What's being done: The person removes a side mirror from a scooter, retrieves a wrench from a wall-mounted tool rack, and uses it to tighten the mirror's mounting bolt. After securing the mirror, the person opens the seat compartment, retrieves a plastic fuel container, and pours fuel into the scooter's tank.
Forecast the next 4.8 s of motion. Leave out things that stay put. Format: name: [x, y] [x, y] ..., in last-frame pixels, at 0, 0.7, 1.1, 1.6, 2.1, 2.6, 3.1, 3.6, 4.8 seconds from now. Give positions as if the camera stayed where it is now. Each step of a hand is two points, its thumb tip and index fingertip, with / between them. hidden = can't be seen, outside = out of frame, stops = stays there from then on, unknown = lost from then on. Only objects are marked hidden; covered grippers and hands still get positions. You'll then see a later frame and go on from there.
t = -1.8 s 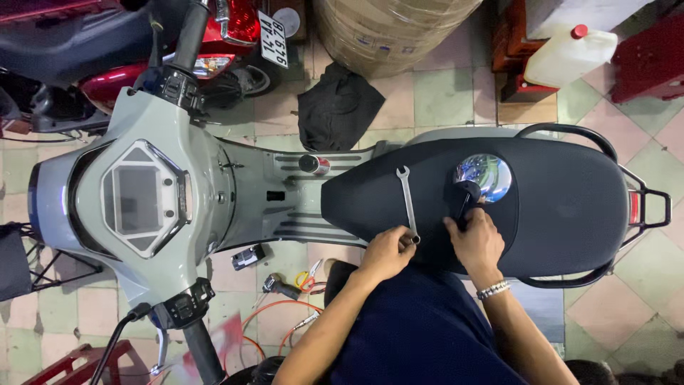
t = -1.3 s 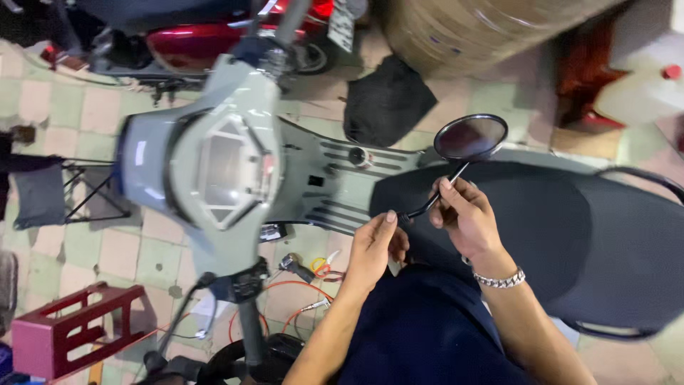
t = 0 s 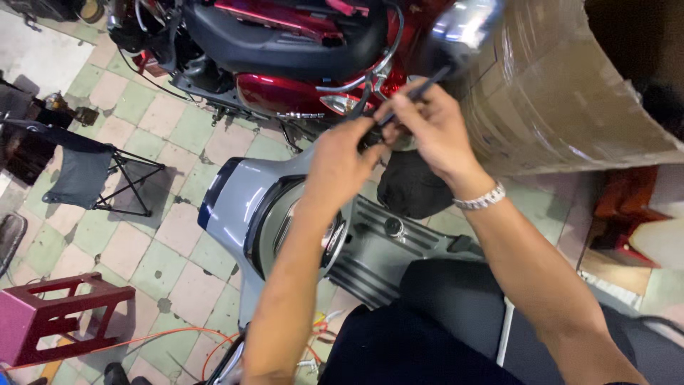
round chrome side mirror: [463, 30] [360, 14] [417, 117] [270, 75] [338, 12] [397, 47] [389, 154] [278, 39] [361, 169]
left hand: [384, 148]/[374, 121] [349, 135]/[337, 120] [342, 135]/[339, 117] [355, 143]/[343, 133] [346, 129]/[337, 120] [341, 128]/[336, 117] [343, 133]/[342, 116] [344, 144]/[337, 134] [338, 144]/[341, 129]
right hand: [400, 99]/[398, 99] [342, 96]/[343, 96] [360, 131]/[347, 118] [323, 112]/[328, 108] [329, 98]/[338, 91] [340, 111]/[339, 106] [360, 150]/[344, 123] [315, 106]/[330, 112] [344, 158]/[333, 137]

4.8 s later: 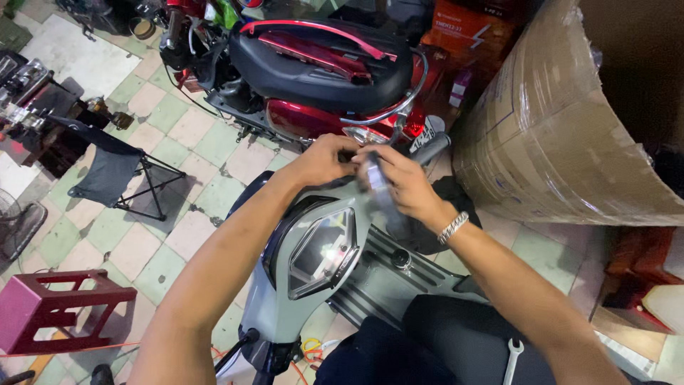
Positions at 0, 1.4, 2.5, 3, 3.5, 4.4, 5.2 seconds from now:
round chrome side mirror: [382, 195] [322, 180] [477, 152] [439, 78] [330, 89] [332, 87] [316, 148]
left hand: [362, 170]/[366, 156] [373, 176]/[379, 168] [381, 182]/[382, 170] [384, 184]/[384, 173] [384, 181]/[379, 171] [379, 182]/[378, 166] [367, 181]/[376, 166]
right hand: [367, 183]/[360, 163] [355, 166]/[353, 155] [403, 158]/[394, 155] [394, 121]/[387, 125] [363, 128]/[368, 119] [357, 130]/[361, 117] [356, 159]/[352, 142]

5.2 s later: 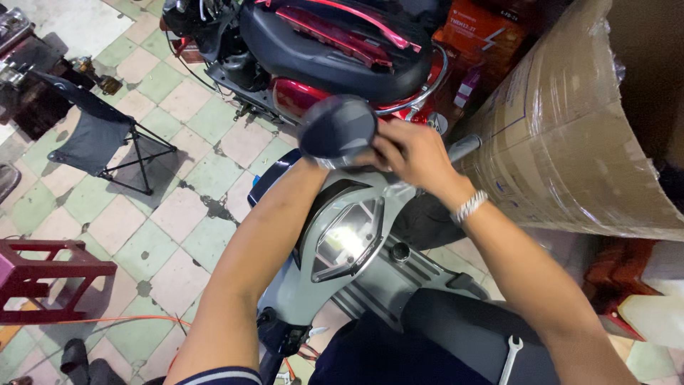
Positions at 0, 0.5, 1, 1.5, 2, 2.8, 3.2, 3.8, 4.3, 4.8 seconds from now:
round chrome side mirror: [338, 130] [402, 57] [421, 189] [428, 60] [331, 138] [383, 57] [409, 184] [463, 76] [451, 72] [438, 69]
silver combination wrench: [510, 363] [510, 363] [510, 363] [510, 363] [510, 363] [510, 363] [510, 363] [510, 363] outside outside
left hand: [386, 168]/[395, 154] [388, 176]/[384, 163] [381, 173]/[397, 157] [388, 178]/[392, 162] [384, 171]/[388, 157] [392, 175]/[384, 164] [388, 164]/[394, 158] [393, 177]/[397, 163] [395, 170]/[408, 141] outside/[557, 378]
right hand: [382, 144]/[379, 127] [403, 108]/[401, 118] [397, 166]/[395, 148] [410, 110]/[411, 107] [378, 148]/[375, 135] [384, 117]/[393, 114] [394, 179]/[395, 170] [425, 119]/[407, 129] [480, 195]/[483, 178] [515, 379]/[535, 382]

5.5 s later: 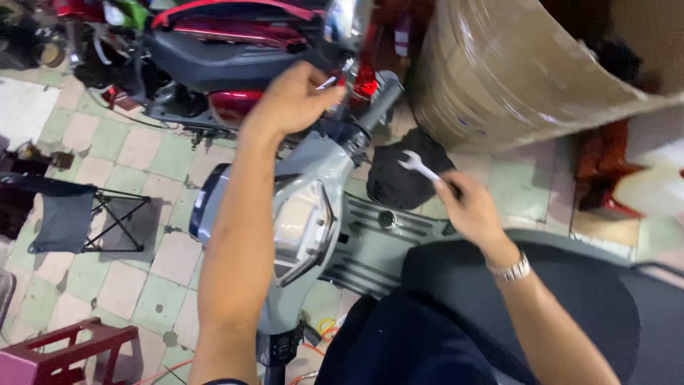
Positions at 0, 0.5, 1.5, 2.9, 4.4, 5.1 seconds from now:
round chrome side mirror: [345, 24] [358, 18] [355, 18] [358, 28] [362, 22] [356, 28]
silver combination wrench: [430, 174] [341, 95] [339, 112] [368, 90] [375, 119] [403, 173]
left hand: [342, 90]/[324, 85] [349, 75]/[349, 90] [350, 70]/[351, 87] [355, 59]/[351, 85] [356, 58]/[353, 87] [333, 17]/[365, 56]
right hand: [440, 187]/[441, 186] [358, 128]/[368, 118] [349, 144]/[370, 143] [353, 138]/[356, 125] [347, 141]/[371, 128] [370, 156]/[397, 163]

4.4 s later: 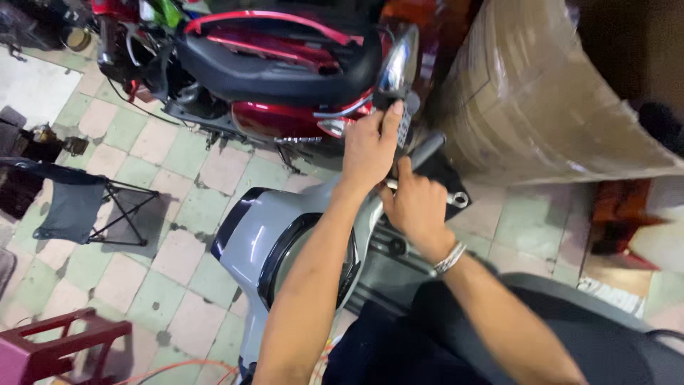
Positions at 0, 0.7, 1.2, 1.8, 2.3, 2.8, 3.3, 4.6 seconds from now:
round chrome side mirror: [397, 64] [388, 65] [416, 88] hidden hidden hidden [309, 69] hidden
silver combination wrench: [423, 192] [434, 216] [415, 261] [416, 330] [384, 322] [383, 294] hidden hidden
black scooter seat: [545, 340] [545, 340] [545, 340] [545, 340] [545, 340] [545, 340] outside [337, 254]
left hand: [394, 109]/[386, 132] [377, 71]/[402, 106] [429, 125]/[405, 91] [413, 254]/[400, 243] [383, 329]/[387, 330] [387, 309]/[389, 308] [399, 332]/[399, 339] outside
right hand: [374, 183]/[400, 172] [399, 203]/[424, 210] [397, 250]/[408, 255] [414, 328]/[407, 330] [390, 357]/[390, 349] outside outside outside

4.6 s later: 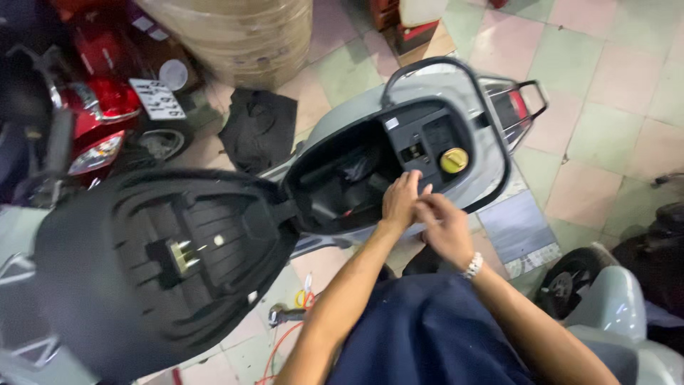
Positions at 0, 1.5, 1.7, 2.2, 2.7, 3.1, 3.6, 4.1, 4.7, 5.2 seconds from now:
yellow fuel cap: [453, 160] [416, 161] [417, 157] [466, 46] outside outside outside hidden hidden hidden
white plastic jug with red cap: [423, 11] [423, 11] [423, 11] [423, 11] [423, 11] outside outside [573, 140] [445, 318] [382, 311]
left hand: [428, 187]/[416, 176] [409, 175]/[408, 156] [405, 179]/[403, 156] [463, 68]/[435, 67] outside outside [519, 70]/[511, 70] [513, 230]/[503, 229] [457, 369]/[419, 373] [367, 338]/[339, 333]
right hand: [415, 214]/[414, 208] [484, 168]/[479, 166] [513, 145]/[506, 144] [532, 59]/[525, 59] outside outside outside [584, 119]/[537, 108] [458, 335]/[426, 326] [386, 334]/[372, 314]

